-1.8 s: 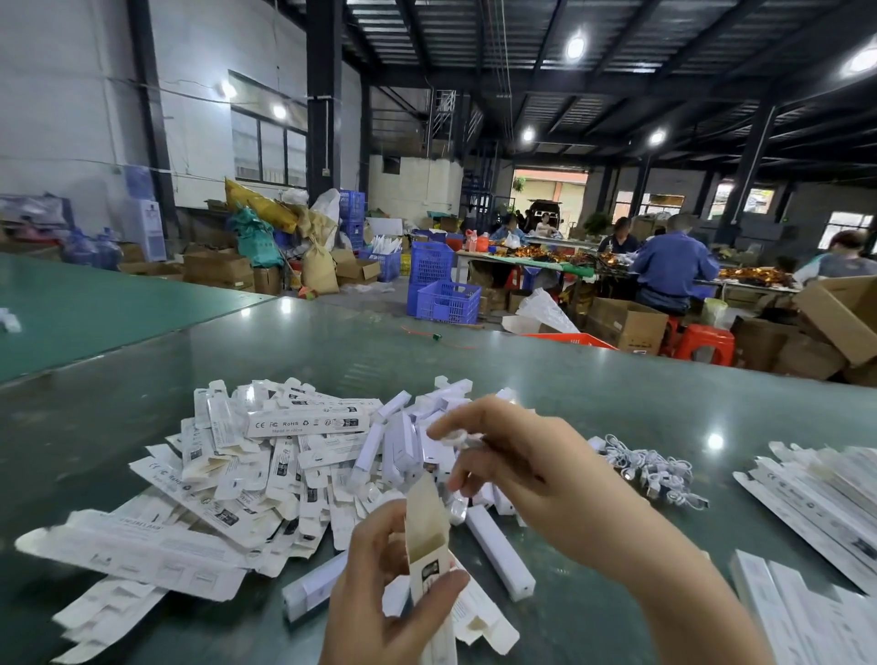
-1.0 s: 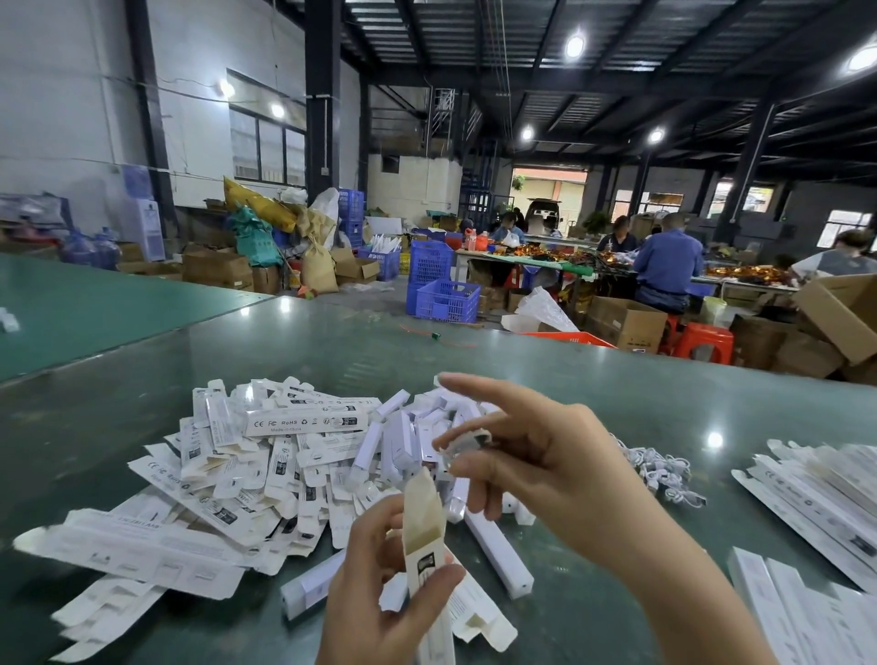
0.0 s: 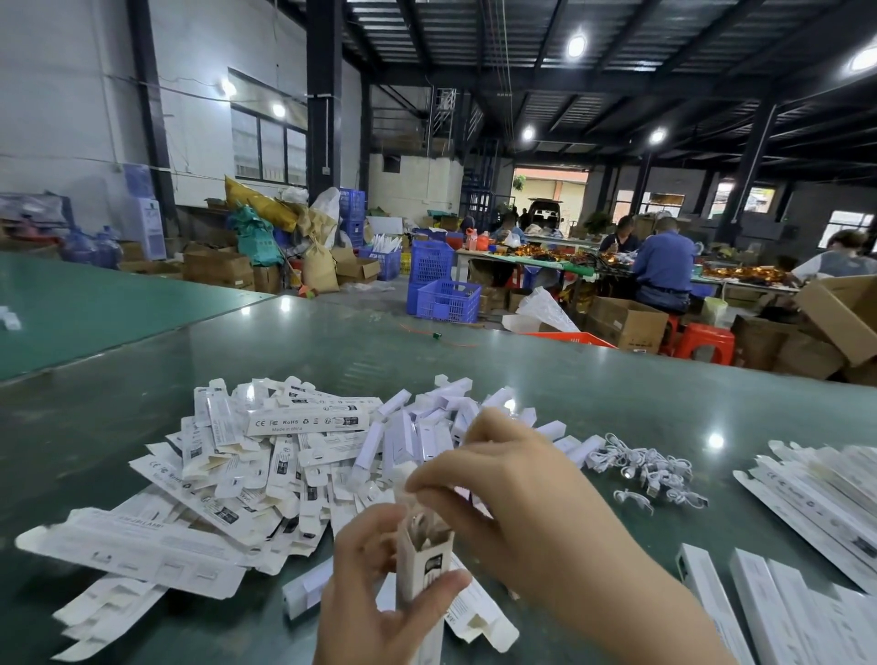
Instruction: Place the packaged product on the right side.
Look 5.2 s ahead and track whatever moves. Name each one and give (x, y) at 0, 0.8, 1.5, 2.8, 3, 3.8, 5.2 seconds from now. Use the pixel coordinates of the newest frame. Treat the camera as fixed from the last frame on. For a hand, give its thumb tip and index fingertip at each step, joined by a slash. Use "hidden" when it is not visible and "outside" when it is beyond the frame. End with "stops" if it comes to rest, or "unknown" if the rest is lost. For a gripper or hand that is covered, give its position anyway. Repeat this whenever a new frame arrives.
left hand: (477, 594)/(406, 506) (477, 600)/(423, 508) (476, 587)/(414, 491) (492, 600)/(457, 535) (482, 595)/(453, 531) (484, 591)/(462, 520) (460, 589)/(412, 509)
right hand: (429, 502)/(404, 502) (493, 498)/(408, 523) (452, 535)/(383, 546) (492, 450)/(444, 452) (435, 475)/(413, 472) (442, 490)/(439, 491) (405, 522)/(411, 519)

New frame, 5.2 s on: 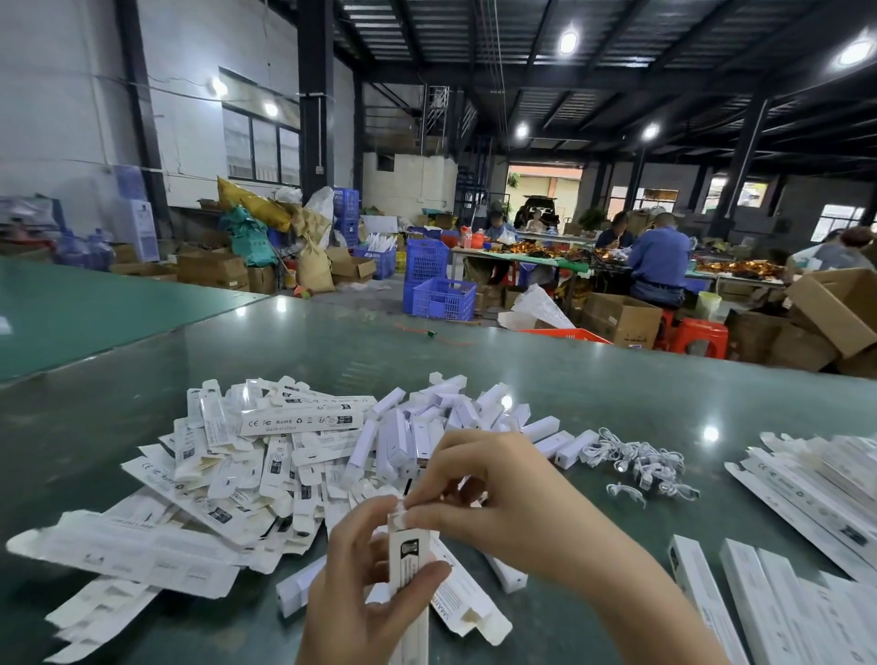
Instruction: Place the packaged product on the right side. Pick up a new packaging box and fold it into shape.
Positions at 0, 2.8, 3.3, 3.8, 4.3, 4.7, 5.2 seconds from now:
white packaging box: (408, 583) hidden (673, 584) stops
white packaging box: (466, 601) (466, 601) (416, 552) (397, 539) (343, 496) (339, 521) (349, 532)
white bar lamp: (303, 585) (303, 585) (295, 583) (264, 563) stops
left hand: (451, 583)/(402, 504) (501, 571)/(505, 516) (384, 561)/(403, 511) (399, 519)/(392, 499) (391, 500)/(362, 474) (413, 544)/(364, 477) (364, 555)/(377, 527)
right hand: (395, 517)/(401, 514) (474, 389)/(419, 384) (419, 575)/(461, 558) (428, 573)/(450, 553) (400, 497)/(417, 484) (369, 524)/(364, 478) (387, 550)/(368, 488)

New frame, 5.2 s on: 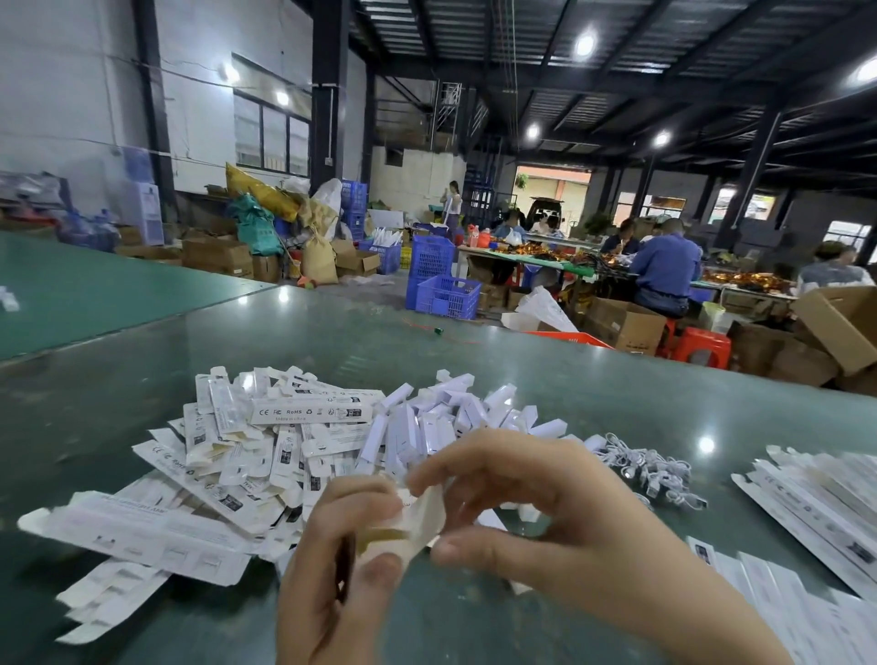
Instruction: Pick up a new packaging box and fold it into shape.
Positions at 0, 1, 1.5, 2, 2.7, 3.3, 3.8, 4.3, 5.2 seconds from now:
white packaging box: (400, 528) (381, 562) (394, 576) (401, 579) (417, 594) (420, 575) (438, 543) (452, 518) (434, 549)
left hand: (392, 551)/(408, 523) (392, 548)/(396, 538) unknown
right hand: (422, 547)/(404, 484) (403, 531)/(383, 523) (391, 541)/(371, 530) (406, 554)/(386, 545) (393, 565)/(412, 542) (391, 608)/(423, 532) (442, 472)/(415, 454) (438, 477)/(428, 425) (595, 489)/(602, 486)

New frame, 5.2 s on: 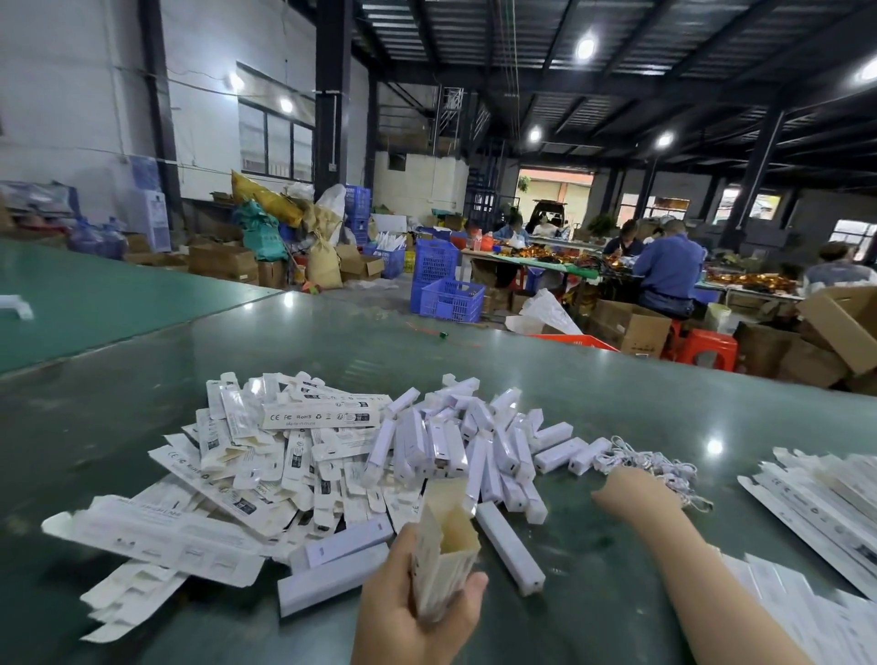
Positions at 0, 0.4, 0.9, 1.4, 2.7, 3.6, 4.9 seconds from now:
white packaging box: (443, 551) (416, 529) (415, 524) (434, 532) (440, 539) (423, 569) (429, 587)
coiled white cable: (644, 503) (644, 503) (644, 503) hidden (598, 493) (473, 498) (472, 492)
white bar lamp: (510, 547) (503, 549) (499, 440) (490, 444) (454, 502) (429, 504) hidden
left hand: (484, 594)/(466, 534) (445, 556)/(442, 546) (449, 546)/(440, 528) (468, 569)/(448, 554) (490, 575)/(420, 488) (429, 533)/(414, 498) (442, 524)/(438, 485)
right hand: (601, 492)/(608, 489) (507, 576)/(532, 548) (541, 421)/(528, 391) (532, 394)/(496, 365) (588, 496)/(595, 499) (419, 527)/(421, 485) (434, 508)/(431, 472)

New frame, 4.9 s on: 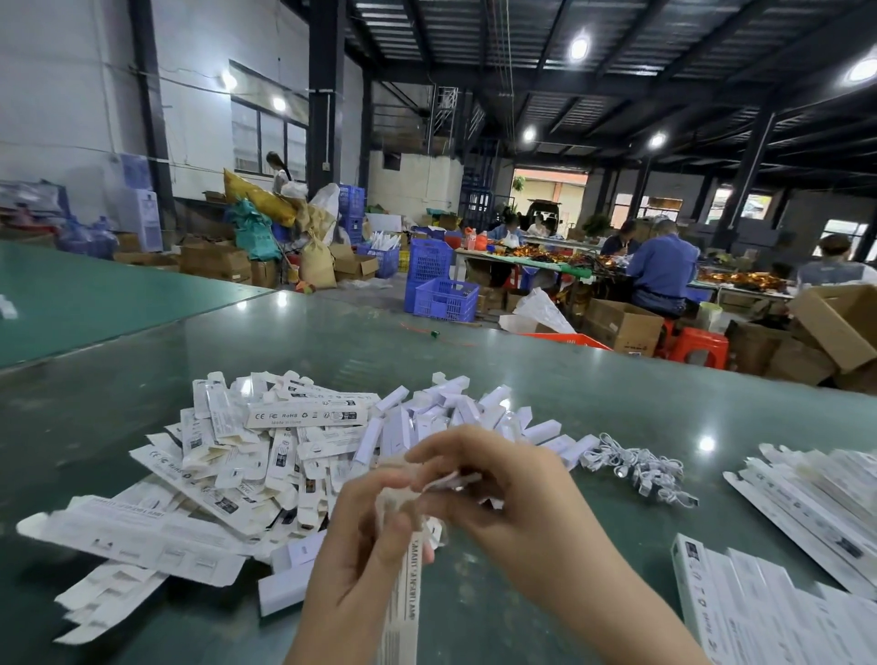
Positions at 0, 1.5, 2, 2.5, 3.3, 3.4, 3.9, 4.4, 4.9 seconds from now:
white packaging box: (403, 583) (430, 599) (423, 599) (418, 609) (408, 578) (405, 575) stops
coiled white cable: (445, 487) (432, 543) (419, 539) (419, 551) hidden hidden hidden hidden hidden
left hand: (416, 519)/(415, 482) (452, 558)/(400, 534) (429, 571)/(382, 528) (433, 535)/(408, 497) (450, 567)/(394, 515) (440, 544)/(383, 516) (434, 571)/(408, 543) (442, 551)/(388, 496) (430, 559)/(394, 502)
right hand: (410, 504)/(405, 467) (442, 545)/(421, 541) (456, 539)/(414, 522) (418, 498)/(399, 506) (462, 580)/(388, 546) (457, 567)/(376, 544) (416, 504)/(379, 452) (407, 511)/(389, 508) (413, 508)/(400, 517)

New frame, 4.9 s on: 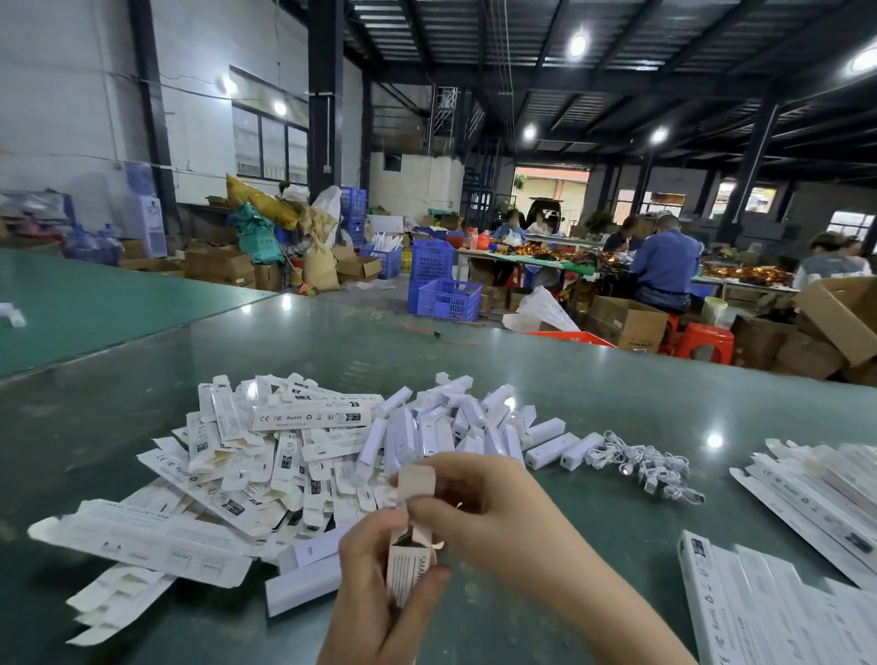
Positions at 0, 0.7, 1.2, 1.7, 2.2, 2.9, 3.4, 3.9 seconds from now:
left hand: (431, 557)/(395, 501) (429, 554)/(398, 498) (430, 566)/(414, 539) (420, 533)/(384, 490) (428, 551)/(381, 495) (423, 541)/(383, 484) (422, 550)/(393, 497) (423, 540)/(388, 482)
right hand: (414, 507)/(401, 516) (403, 494)/(375, 499) (407, 492)/(379, 499) (399, 500)/(384, 500) (400, 513)/(397, 515) (402, 504)/(395, 511) (405, 496)/(395, 505) (398, 499)/(394, 504)

